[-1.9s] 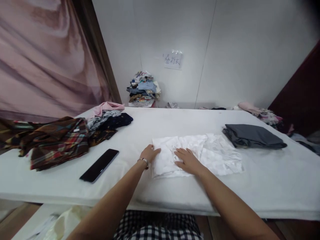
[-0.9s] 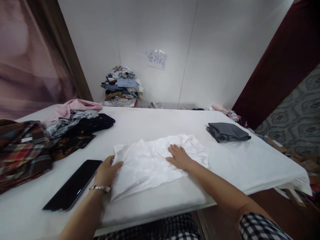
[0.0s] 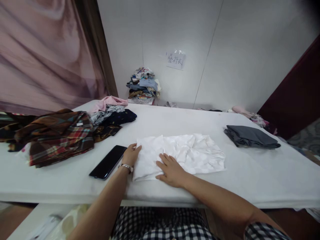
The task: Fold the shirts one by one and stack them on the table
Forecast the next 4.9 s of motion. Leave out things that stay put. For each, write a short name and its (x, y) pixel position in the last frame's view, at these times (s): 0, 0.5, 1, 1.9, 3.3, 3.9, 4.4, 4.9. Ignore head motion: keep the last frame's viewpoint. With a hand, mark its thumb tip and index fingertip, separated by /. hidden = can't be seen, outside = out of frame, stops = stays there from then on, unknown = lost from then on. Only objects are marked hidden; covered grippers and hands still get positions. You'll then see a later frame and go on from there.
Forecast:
white shirt: (179, 155) (179, 154) (192, 154) (192, 154) (189, 151) (183, 144) (181, 152) (180, 153)
left hand: (140, 146)/(138, 145) (143, 143)/(139, 140) (177, 137)/(173, 131) (175, 142)/(173, 139) (194, 131)/(193, 127) (168, 150)/(169, 137) (163, 149)/(159, 142) (164, 152)/(162, 144)
right hand: (156, 178)/(156, 163) (161, 169)/(159, 157) unknown

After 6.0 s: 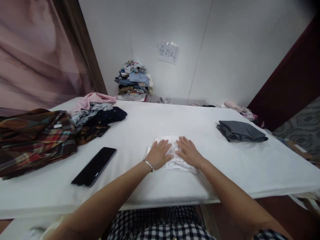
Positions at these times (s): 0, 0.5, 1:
left hand: (171, 156)/(170, 146) (165, 160)/(167, 153) (170, 160)/(176, 158)
right hand: (177, 152)/(176, 142) (192, 146)/(190, 143) (187, 165)/(179, 168)

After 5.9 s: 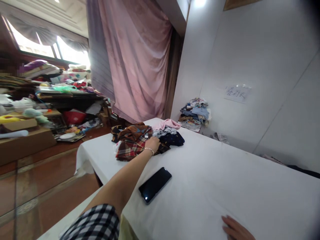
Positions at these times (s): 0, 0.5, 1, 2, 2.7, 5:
brown shirt with blue circle pattern: (134, 132) (132, 133) (153, 125) (240, 197) (261, 221) (252, 220)
left hand: (159, 143)/(157, 142) (140, 136)/(138, 134) (190, 123)/(190, 124) (213, 189)/(212, 190) (277, 236)/(282, 237) unknown

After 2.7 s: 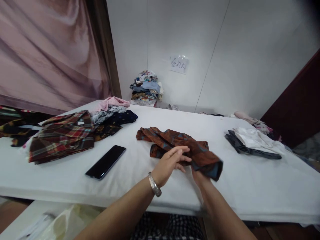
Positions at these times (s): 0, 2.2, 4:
brown shirt with blue circle pattern: (180, 147) (184, 151) (189, 152)
right hand: (188, 156)/(181, 154) (230, 140)/(232, 136) unknown

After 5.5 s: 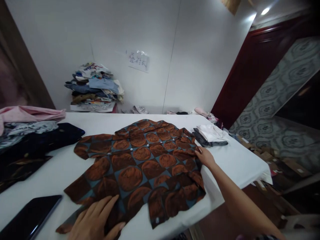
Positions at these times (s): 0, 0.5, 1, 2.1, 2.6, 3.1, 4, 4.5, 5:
brown shirt with blue circle pattern: (142, 163) (147, 165) (146, 166) (152, 173) (142, 153) (140, 151) (154, 158) (154, 155) (145, 160)
left hand: (118, 219)/(121, 200) (91, 224)/(98, 227) (121, 233)/(125, 216) outside (106, 152)/(104, 156) (108, 177)/(92, 165) outside/(56, 208) (80, 199)/(76, 197) (86, 184)/(82, 188)
right hand: (195, 151)/(194, 150) (201, 156)/(198, 152) (193, 209)/(187, 194) (245, 158)/(242, 160) unknown

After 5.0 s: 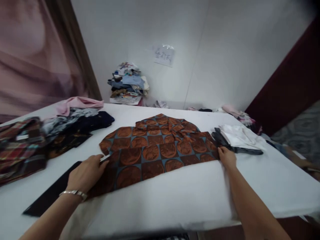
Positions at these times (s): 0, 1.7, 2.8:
left hand: (107, 159)/(105, 161) (149, 106)/(150, 107) (127, 174)/(132, 161)
right hand: (218, 148)/(218, 150) (206, 149)/(204, 149) (212, 149)/(209, 150)

